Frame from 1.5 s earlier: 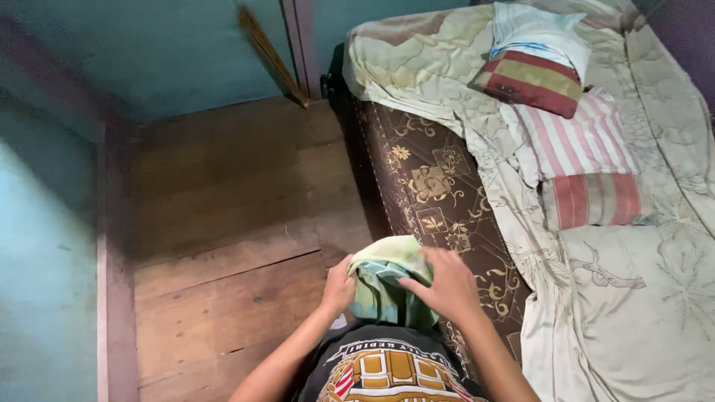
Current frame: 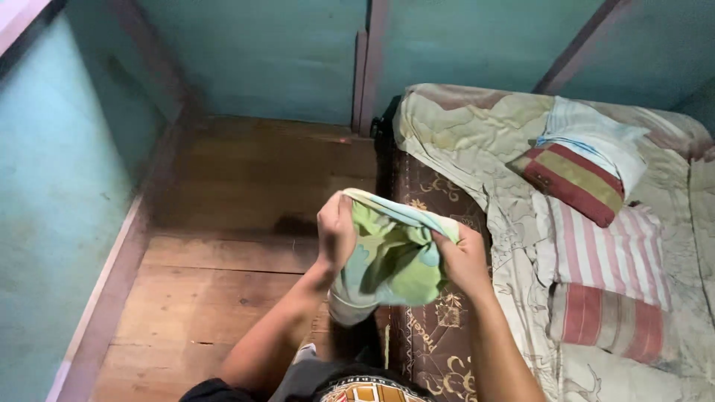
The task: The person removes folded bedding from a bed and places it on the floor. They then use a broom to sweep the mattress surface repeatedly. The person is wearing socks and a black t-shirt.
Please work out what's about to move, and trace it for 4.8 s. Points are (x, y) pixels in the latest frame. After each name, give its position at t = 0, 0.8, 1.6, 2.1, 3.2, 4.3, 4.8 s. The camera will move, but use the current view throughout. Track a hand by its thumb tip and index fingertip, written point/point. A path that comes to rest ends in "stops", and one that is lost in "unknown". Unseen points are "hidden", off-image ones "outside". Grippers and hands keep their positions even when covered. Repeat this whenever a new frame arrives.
blue patterned bolster pillow: hidden hidden (350, 190) (360, 185) (358, 141) stops
green floral bolster cover: (391, 255) (390, 212) (470, 194) (433, 265) (359, 236) (369, 231) (360, 158)
left hand: (344, 197)/(354, 213) (340, 116)/(339, 132) (349, 179)/(359, 151) (359, 168)/(365, 155) (327, 172)/(327, 174) (336, 180)/(336, 175) (317, 82)/(320, 63)
right hand: (433, 236)/(433, 242) (431, 154)/(427, 139) (460, 152)/(466, 145) (450, 210)/(449, 202) (344, 182)/(349, 186) (387, 198)/(388, 200) (398, 106)/(402, 93)

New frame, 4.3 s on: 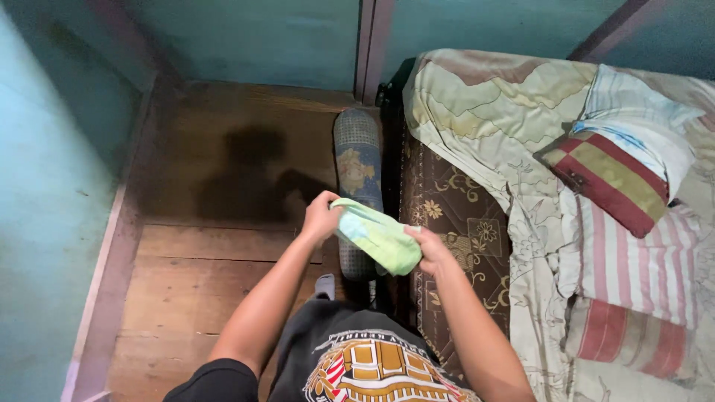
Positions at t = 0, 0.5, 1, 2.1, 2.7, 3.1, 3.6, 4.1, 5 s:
green floral bolster cover: (377, 236) (366, 152) (358, 134) (362, 191) stops
red pillow with tan stripe: (609, 179) (609, 179) (609, 179) (609, 179) (609, 179) (606, 176) (658, 150) (632, 161) (305, 272)
white and blue pillowcase: (637, 121) (637, 121) (637, 121) (637, 121) (637, 121) (637, 121) outside outside (229, 284)
left hand: (341, 208)/(341, 199) (314, 88)/(317, 63) (294, 93)/(304, 67) (441, 165)/(442, 151) (483, 159)/(481, 163) (468, 170)/(467, 171) (458, 157)/(458, 162) (504, 99)/(501, 91) (290, 190)/(291, 193)
right hand: (401, 229)/(402, 228) (415, 111)/(420, 92) (397, 100)/(397, 82) (496, 250)/(495, 251) (580, 197)/(572, 208) (592, 166)/(574, 179) (671, 149)/(674, 146) outside (325, 293)/(303, 282)

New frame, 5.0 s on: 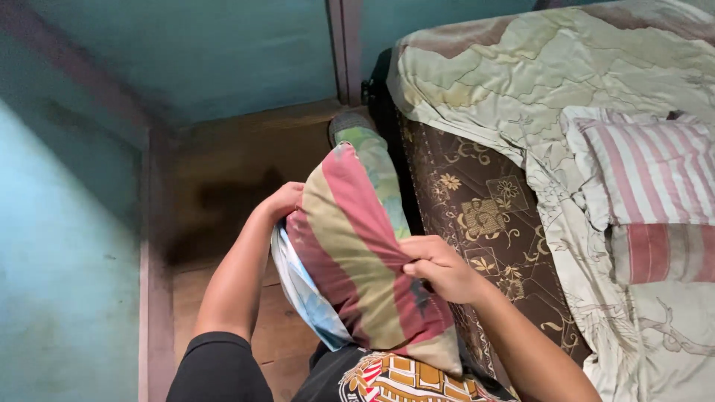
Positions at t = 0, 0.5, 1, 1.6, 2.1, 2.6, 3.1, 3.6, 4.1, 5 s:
red pillow with tan stripe: (366, 262) (392, 240) (413, 183) (422, 175) (432, 184) (474, 169) (391, 156) (318, 163) (300, 176) (300, 176)
white and blue pillowcase: (304, 288) (323, 303) (353, 233) (337, 238) (316, 243) (240, 204) (240, 275) (282, 284) (322, 249) (274, 210)
left hand: (322, 195)/(323, 199) (293, 219)/(293, 223) (369, 274)/(346, 216) (340, 254)/(332, 245) (283, 262)/(281, 262) (175, 256)/(167, 252) (216, 288)/(203, 288) (246, 318)/(232, 319) (303, 246)/(295, 242) (184, 184)/(184, 187)
right hand: (404, 267)/(380, 263) (442, 249)/(430, 247) (430, 158)/(431, 149) (484, 124)/(480, 124) (530, 108)/(516, 100) (561, 118)/(555, 108) (384, 122)/(386, 122) (386, 132)/(389, 138) (429, 244)/(427, 246) (313, 182)/(319, 185)

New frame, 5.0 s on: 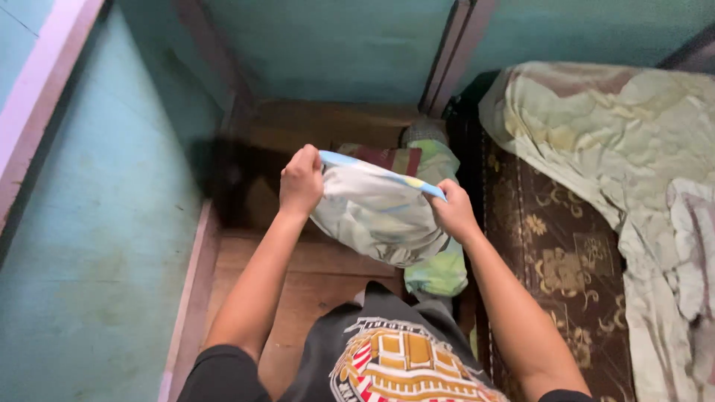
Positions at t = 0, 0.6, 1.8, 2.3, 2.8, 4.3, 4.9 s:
white and blue pillowcase: (378, 210) (389, 224) (354, 286) (377, 272) (367, 249) (369, 175) (369, 175)
left hand: (315, 165)/(315, 169) (334, 211)/(337, 179) (269, 333)/(273, 334) (297, 274)/(295, 268) (292, 199)/(296, 200) (337, 191)/(334, 191) (463, 263)/(461, 248)
right hand: (428, 194)/(433, 198) (411, 238)/(422, 228) (423, 377)/(417, 372) (437, 312)/(444, 303) (440, 234)/(439, 229) (427, 262)/(433, 267) (478, 362)/(479, 362)

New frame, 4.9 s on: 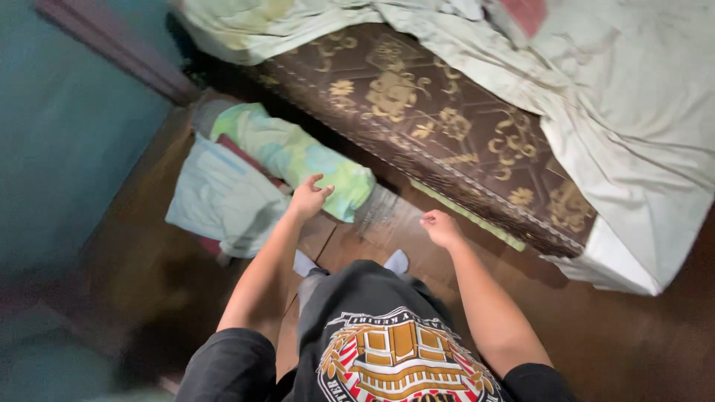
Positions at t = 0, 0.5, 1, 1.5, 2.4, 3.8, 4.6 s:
red and grey striped pillow: (520, 16) (520, 16) (520, 16) (520, 16) outside (386, 180) (240, 305)
pink and white striped pillowcase: outside outside outside outside outside (321, 292) (320, 355)
left hand: (334, 188)/(323, 177) (410, 148)/(400, 143) (441, 77)/(431, 82) (453, 60)/(442, 68) (437, 90)/(431, 98) (287, 306)/(285, 300) (215, 363)/(209, 363)
right hand: (421, 222)/(423, 218) (505, 194)/(503, 193) (547, 120)/(542, 122) (536, 35)/(532, 40) outside (448, 166)/(423, 150) (243, 310)/(224, 319)

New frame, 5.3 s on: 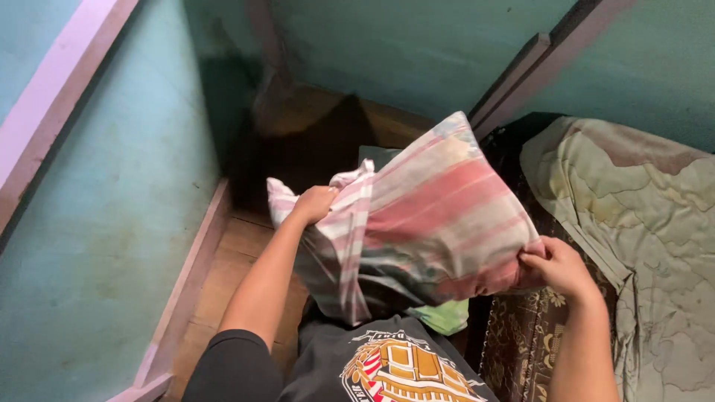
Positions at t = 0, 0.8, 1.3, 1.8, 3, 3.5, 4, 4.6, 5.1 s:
red and grey striped pillow: (441, 218) (317, 184) (342, 191) (384, 198) (368, 260) stops
pink and white striped pillowcase: (330, 234) (278, 145) (285, 146) (262, 131) (349, 244) (352, 306) (362, 296) (339, 273) (341, 263)
left hand: (337, 192)/(331, 203) (309, 145)/(303, 151) (226, 110)/(220, 120) (230, 93)/(231, 105) (338, 236)/(340, 241) (312, 264)/(315, 260) (290, 256)/(299, 249) (348, 241)/(356, 237) (315, 216)/(307, 197)
right hand: (523, 257)/(523, 257) (348, 210)/(351, 173) (400, 248)/(394, 214) (417, 258)/(420, 239) (361, 296)/(394, 277) (432, 319)/(426, 322) (485, 339)/(476, 342) (340, 321)/(354, 312) (394, 304)/(394, 294)

